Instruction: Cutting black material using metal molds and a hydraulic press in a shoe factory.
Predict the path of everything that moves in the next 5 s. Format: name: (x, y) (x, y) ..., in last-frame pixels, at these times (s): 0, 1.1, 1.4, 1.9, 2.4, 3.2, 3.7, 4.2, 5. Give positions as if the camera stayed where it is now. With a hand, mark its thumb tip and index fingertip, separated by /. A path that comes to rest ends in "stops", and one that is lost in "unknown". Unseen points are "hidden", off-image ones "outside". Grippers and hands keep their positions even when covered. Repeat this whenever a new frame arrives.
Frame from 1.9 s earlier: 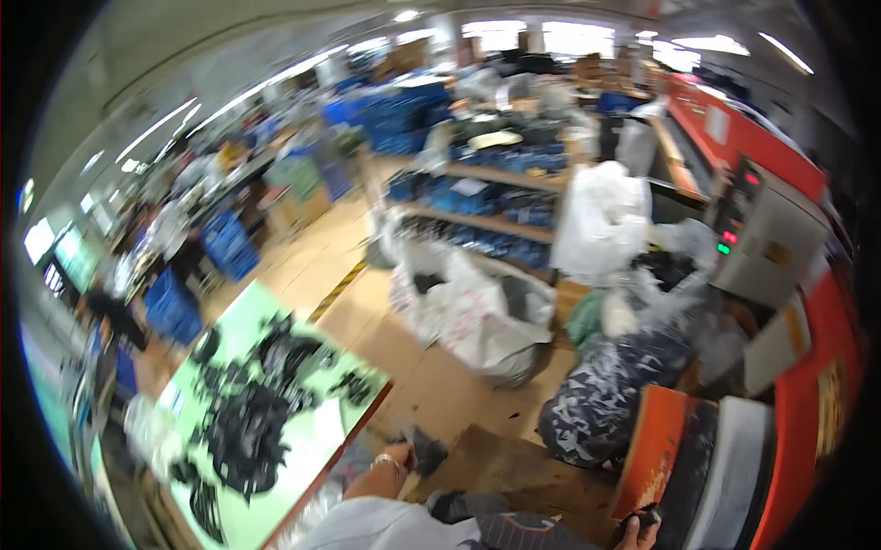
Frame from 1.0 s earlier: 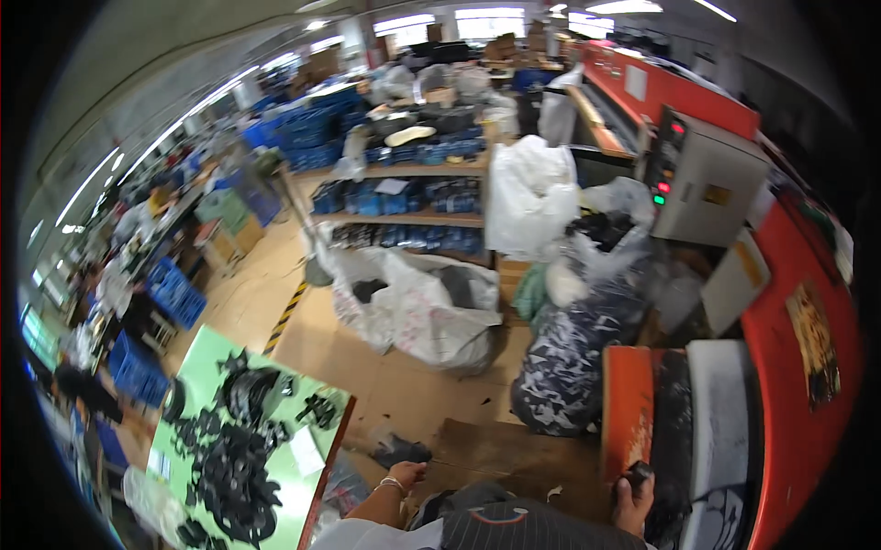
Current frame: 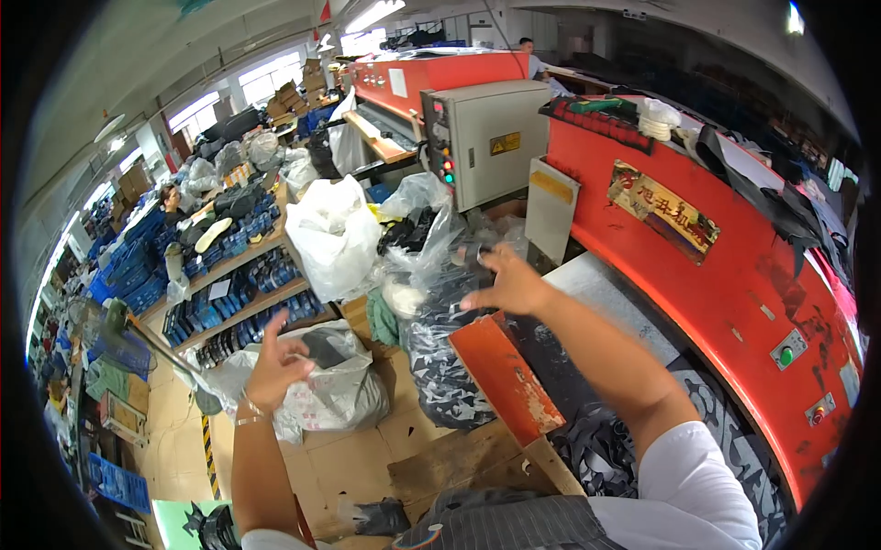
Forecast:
small curved metal cutting mold: (480, 260) (615, 455) (616, 464) (622, 461) (712, 449) (708, 450) hidden hidden hidden
left hand: (311, 372)/(286, 321) (398, 474)/(397, 474) (431, 489)/(424, 495) (491, 402)/(490, 381) (595, 488)/(605, 464) (596, 479)/(600, 469) (767, 396)/(765, 395) (666, 518)/(656, 516) (649, 530)/(637, 528)
right hand: (462, 312)/(468, 261) (599, 470)/(607, 449) (610, 481)/(621, 460) (615, 483)/(628, 460) (703, 467)/(717, 449) (702, 469)/(717, 448) unknown

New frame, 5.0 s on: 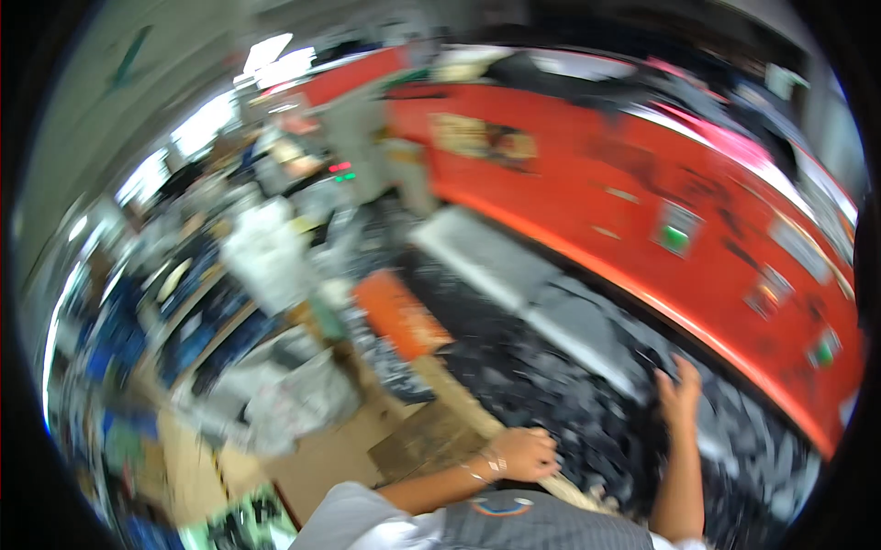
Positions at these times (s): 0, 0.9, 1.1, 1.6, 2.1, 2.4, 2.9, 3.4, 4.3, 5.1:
small curved metal cutting mold: hidden hidden (630, 403) (478, 491) (543, 471) (580, 456) (635, 428) (671, 477) (701, 452) (698, 373)
left hand: (555, 467)/(543, 464) (578, 439)/(578, 432) (567, 450)/(571, 432) (452, 497)/(455, 490) outside outside outside unknown

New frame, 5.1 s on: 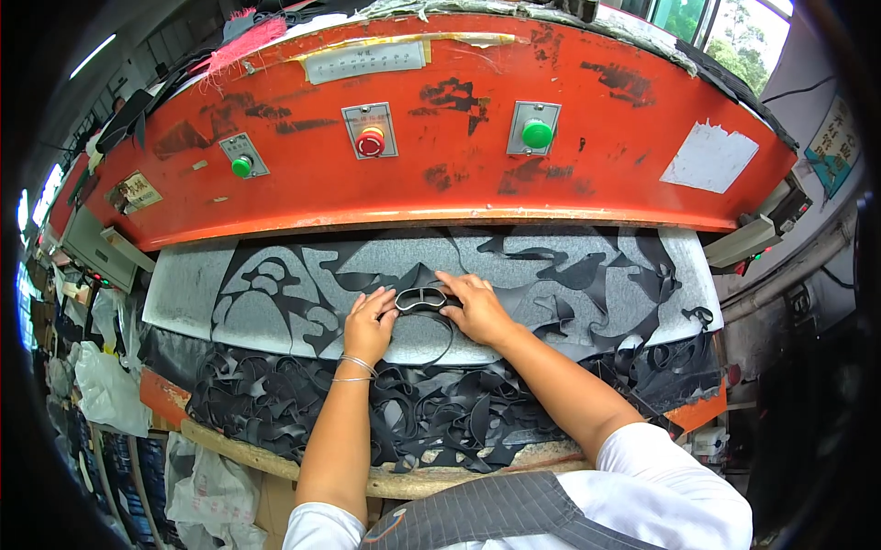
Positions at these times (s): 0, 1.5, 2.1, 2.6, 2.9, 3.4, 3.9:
small curved metal cutting mold: (420, 298) (428, 292) (424, 293) (430, 288) (424, 270) hidden hidden
left hand: (395, 313)/(393, 293) (403, 309)/(396, 283) (400, 310)/(393, 285) (405, 307)/(396, 279) (331, 256)/(329, 250) (362, 393)/(354, 398) (419, 467)/(406, 457)
right hand: (444, 314)/(438, 272) (455, 304)/(448, 267) (451, 304)/(445, 268) (455, 305)/(452, 266) (522, 230)/(539, 200) (479, 366)/(487, 351) (450, 480)/(444, 460)

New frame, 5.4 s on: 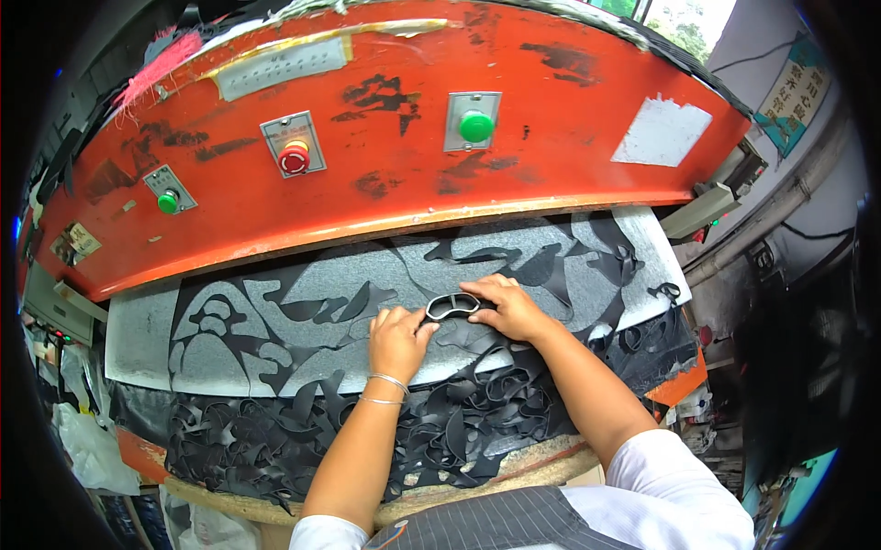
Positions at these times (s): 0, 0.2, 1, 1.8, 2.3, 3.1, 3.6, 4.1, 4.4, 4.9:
small curved metal cutting mold: (453, 305) (468, 314) (502, 295) (466, 308) (457, 312) (592, 283) (567, 283) (577, 284) (540, 278) (535, 274)
black material sheet with cutouts: (399, 309) (399, 309) (399, 309) (399, 309) (399, 309) (399, 309) (443, 316) (447, 307) (419, 313) (419, 313)
left hand: (436, 329)/(425, 313) (443, 333)/(435, 321) (439, 334)/(432, 320) (435, 333)/(428, 317) (431, 328)/(424, 316) (497, 405)/(491, 379) (494, 275)/(496, 266) (480, 260)/(480, 245) (492, 278)/(497, 265) (487, 276)/(489, 260)
right hand: (476, 322)/(464, 285) (487, 327)/(476, 297) (504, 300)/(492, 268) (481, 321)/(465, 292) (476, 327)/(468, 296) (584, 291)/(595, 276) (561, 303)/(577, 283) (567, 300)/(581, 282) (537, 297)/(551, 273) (528, 292)/(541, 268)

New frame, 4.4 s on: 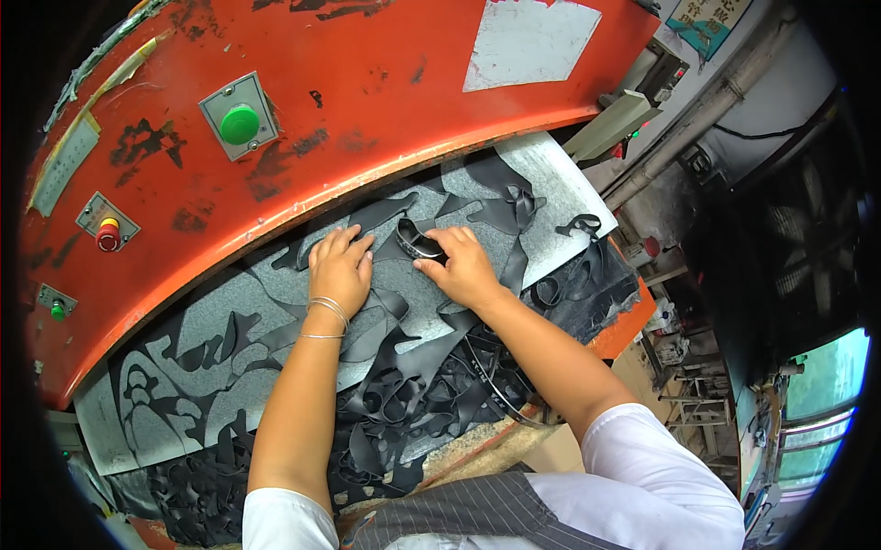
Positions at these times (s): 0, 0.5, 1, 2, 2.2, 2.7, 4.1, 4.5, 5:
small curved metal cutting mold: (417, 242) (412, 238) (416, 245) (416, 245) (416, 245) (394, 250) (537, 202) (567, 203) (568, 191)
left hand: (367, 256)/(368, 239) (359, 257)/(356, 237) (69, 390)/(58, 393) (405, 485)/(394, 485) (392, 469)/(380, 476) (388, 295)/(365, 265) (463, 278)/(466, 263) (476, 279)/(475, 251) (428, 415)/(409, 394)
right hand: (421, 264)/(431, 232) (413, 260)/(420, 228) (327, 278)/(344, 213) (455, 472)/(446, 454) (464, 428)/(451, 417) (412, 276)/(394, 273) (537, 205)/(531, 193) (564, 209)/(542, 192) (570, 201)/(564, 183)

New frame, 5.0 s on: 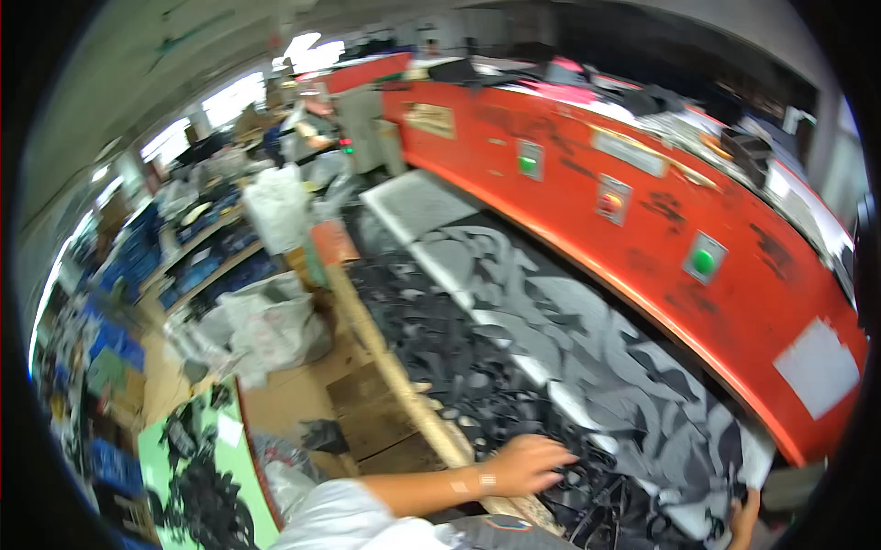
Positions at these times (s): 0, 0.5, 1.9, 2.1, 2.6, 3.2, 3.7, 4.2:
small curved metal cutting mold: (738, 494) (692, 451) hidden hidden (708, 436) (709, 465) (707, 445) (716, 437)
left hand: (554, 479)/(569, 458) (489, 469)/(492, 450) (511, 348)/(508, 344) (520, 452)/(521, 444) (474, 467)/(478, 463) (449, 484)/(440, 487) (456, 486)/(440, 489) (457, 410)/(450, 419)
right hand: (732, 499)/(743, 485) (682, 461)/(698, 448) (559, 463)/(583, 449) (533, 497)/(555, 478) (664, 457)/(682, 447) (694, 476)/(708, 471) (693, 458)/(716, 442) (706, 442)/(737, 428)

